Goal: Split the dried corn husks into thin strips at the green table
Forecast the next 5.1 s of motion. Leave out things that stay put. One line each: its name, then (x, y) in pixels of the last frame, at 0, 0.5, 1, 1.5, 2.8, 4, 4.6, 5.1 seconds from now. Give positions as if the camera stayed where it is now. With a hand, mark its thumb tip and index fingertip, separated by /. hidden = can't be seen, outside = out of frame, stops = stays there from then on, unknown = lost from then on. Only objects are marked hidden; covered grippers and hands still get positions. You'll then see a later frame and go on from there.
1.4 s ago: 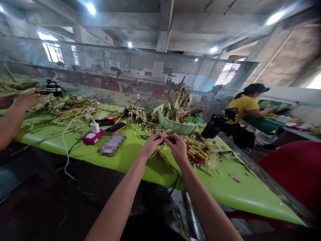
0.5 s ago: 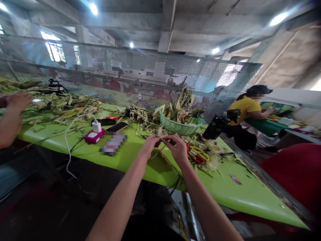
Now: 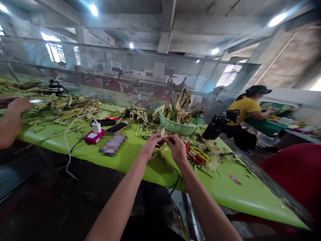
right hand: (166, 139)/(165, 140) (167, 138)/(167, 140) (167, 139)/(167, 142) (164, 140)/(164, 139) (168, 138)/(168, 140) (168, 138)/(168, 139) (171, 136)/(171, 136) (197, 157)/(195, 154)

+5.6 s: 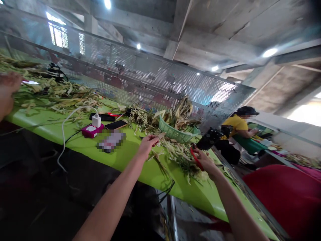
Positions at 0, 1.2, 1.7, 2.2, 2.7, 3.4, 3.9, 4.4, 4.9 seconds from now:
knotted pale corn husk piece: (160, 137) (160, 138) (161, 139) (160, 139) (162, 139) (163, 142) (160, 153) (164, 144) (168, 130)
scissors with red and yellow handles: (195, 157) (178, 155) (176, 154) (178, 155) (184, 157) (190, 159) stops
left hand: (160, 138)/(158, 140) (162, 139)/(160, 141) (163, 140)/(160, 142) (162, 140)/(160, 141) (163, 139)/(161, 141) (164, 143)/(162, 144) (159, 157)/(155, 156) (161, 146)/(160, 144) (171, 132)/(170, 132)
right hand: (190, 157)/(190, 151) (174, 158)/(170, 151) (171, 156)/(167, 151) (173, 155)/(170, 151) (171, 145)/(169, 143) (165, 143)/(164, 143) (164, 146)/(166, 147) (170, 140)/(170, 143) (174, 127)/(173, 130)

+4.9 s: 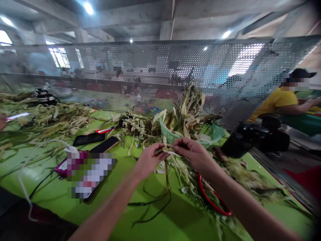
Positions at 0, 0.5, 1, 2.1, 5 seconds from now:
knotted pale corn husk piece: (166, 150) (170, 154) (170, 156) (167, 156) (142, 145)
left hand: (170, 154)/(170, 150) (174, 160)/(170, 157) (173, 158)/(171, 155) (170, 156)/(169, 159) (140, 139)/(140, 140)
right hand: (173, 146)/(174, 148) (173, 151)/(174, 153) (175, 154)/(175, 156) (169, 153)/(170, 155) unknown

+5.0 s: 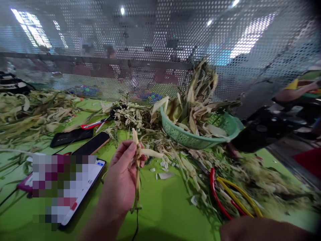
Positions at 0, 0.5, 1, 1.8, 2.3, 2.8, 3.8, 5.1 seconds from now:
knotted pale corn husk piece: (138, 152) (130, 151) (134, 156) (140, 157) (142, 157) (146, 157) (156, 157) (145, 152)
thin green husk strip: hidden hidden hidden hidden (219, 188) (247, 138) (161, 153) (156, 151)
left hand: (135, 144)/(134, 145) (128, 143)/(127, 144) (134, 147)/(132, 145) (140, 149)/(139, 149) (141, 149)/(139, 149) (146, 150)/(143, 149) (157, 152)/(156, 153) (145, 146)/(144, 146)

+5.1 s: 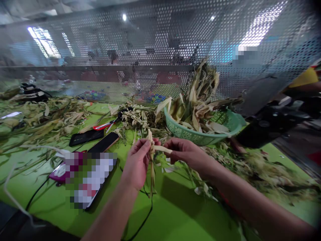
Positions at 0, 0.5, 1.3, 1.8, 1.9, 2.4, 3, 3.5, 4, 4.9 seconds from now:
knotted pale corn husk piece: (152, 147) (158, 151) (166, 152) (164, 152) (165, 156) (168, 164) (170, 162) (164, 152) (162, 151) (159, 149)
thin green husk strip: (161, 146) (169, 145) (167, 149) (171, 151) (171, 157) (171, 156) (171, 157) (165, 151) (163, 151) (159, 150)
left hand: (152, 142)/(151, 142) (159, 146)/(158, 147) (168, 152)/(167, 153) (165, 151)/(164, 152) (167, 153)/(165, 154) (171, 161)/(170, 160) (174, 163)/(173, 162) (164, 150)/(162, 151) (161, 152)/(160, 152) (161, 148)/(158, 147)
right hand: (165, 152)/(166, 150) (172, 143)/(173, 145) (168, 148)/(170, 151) (174, 153)/(174, 157) (175, 156)/(175, 161) (173, 155)/(176, 157) (173, 155)/(175, 157) (167, 150)/(167, 154) (168, 155)/(167, 158) (167, 159)/(170, 163)

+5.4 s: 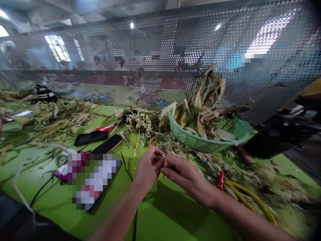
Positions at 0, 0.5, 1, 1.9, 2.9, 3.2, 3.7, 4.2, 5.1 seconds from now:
knotted pale corn husk piece: (160, 159) (173, 170) (161, 150) (170, 166) (167, 152) (165, 150) (170, 151) (170, 152) (169, 156)
left hand: (166, 160)/(163, 157) (177, 170)/(173, 165) (159, 148)/(158, 146) (172, 167)/(174, 167) (165, 153)/(164, 151) (160, 154)/(162, 151) (160, 151)/(163, 146) (165, 153)/(168, 149) (160, 149)/(159, 149)
right hand: (163, 169)/(164, 176) (177, 144)/(177, 148) (167, 155)/(173, 162) (170, 156)/(172, 163) (170, 155)/(168, 149) (165, 151)/(167, 156) (173, 148)/(174, 152) (172, 151)/(173, 153) (170, 153)/(171, 156)

